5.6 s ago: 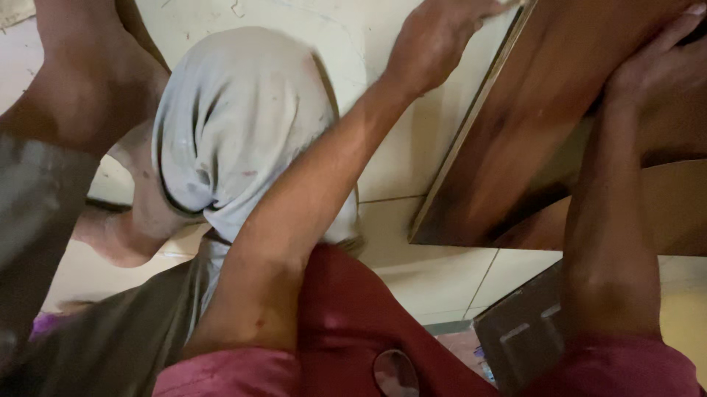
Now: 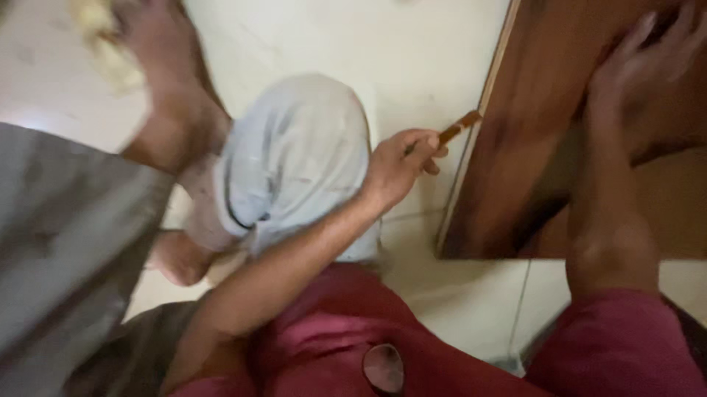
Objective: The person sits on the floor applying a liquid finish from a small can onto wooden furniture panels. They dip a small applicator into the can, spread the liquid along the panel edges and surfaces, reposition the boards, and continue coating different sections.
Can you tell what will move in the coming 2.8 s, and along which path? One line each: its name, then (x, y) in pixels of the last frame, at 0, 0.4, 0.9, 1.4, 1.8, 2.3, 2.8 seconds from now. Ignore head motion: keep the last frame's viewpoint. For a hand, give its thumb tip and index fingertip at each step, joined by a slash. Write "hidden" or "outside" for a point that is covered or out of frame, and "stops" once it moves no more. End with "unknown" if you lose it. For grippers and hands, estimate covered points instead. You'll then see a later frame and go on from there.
flat brown applicator strip: (453, 130) (365, 14) (283, 8) (464, 80) (605, 95) (591, 14) (343, 114)
left hand: (432, 139)/(438, 140) (336, 42)/(358, 27) (279, 67)/(274, 21) (412, 146)/(383, 110) (590, 118)/(583, 77) (530, 93)/(524, 47) (332, 145)/(316, 111)
right hand: (667, 11)/outside (569, 71)/(564, 70) (475, 261)/(492, 259) (468, 256)/(491, 260) (465, 257)/(485, 258) (463, 256)/(485, 258) (462, 245)/(465, 237)

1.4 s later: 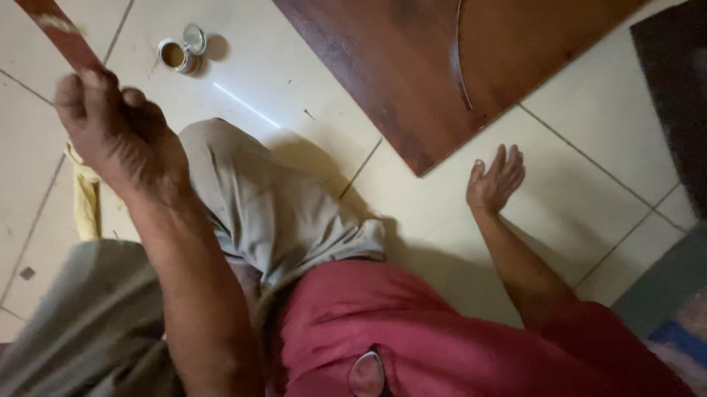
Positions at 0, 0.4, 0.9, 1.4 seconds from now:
flat brown applicator strip: (64, 35) outside outside (158, 113)
left hand: (84, 72)/(71, 73) outside (170, 17)/(156, 8) (160, 129)/(156, 125)
right hand: (478, 163)/(504, 147) (473, 164)/(497, 151) (469, 165)/(492, 150) (461, 158)/(462, 151)

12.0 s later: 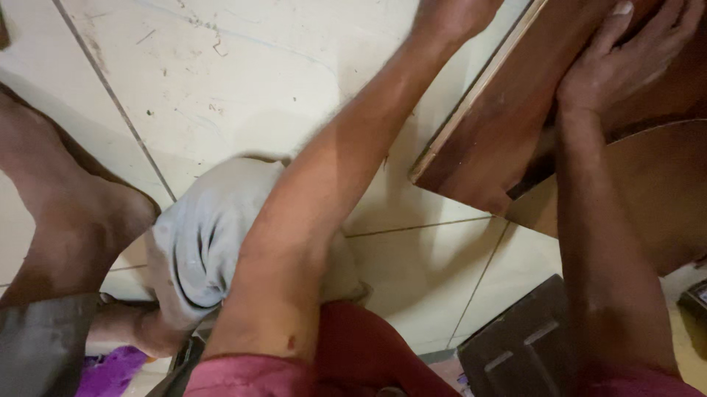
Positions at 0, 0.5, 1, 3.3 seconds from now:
right hand: (628, 7)/outside (628, 10)/outside (625, 11)/outside (638, 19)/outside

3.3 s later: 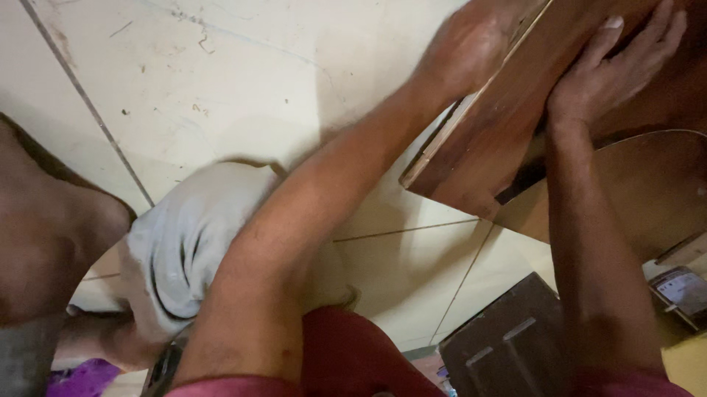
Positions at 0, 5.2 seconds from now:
reddish-brown wooden panel: (580, 132) (540, 137)
left hand: (505, 18)/outside (475, 35)/(464, 31)
right hand: (616, 34)/(668, 4) (603, 22)/(610, 32)

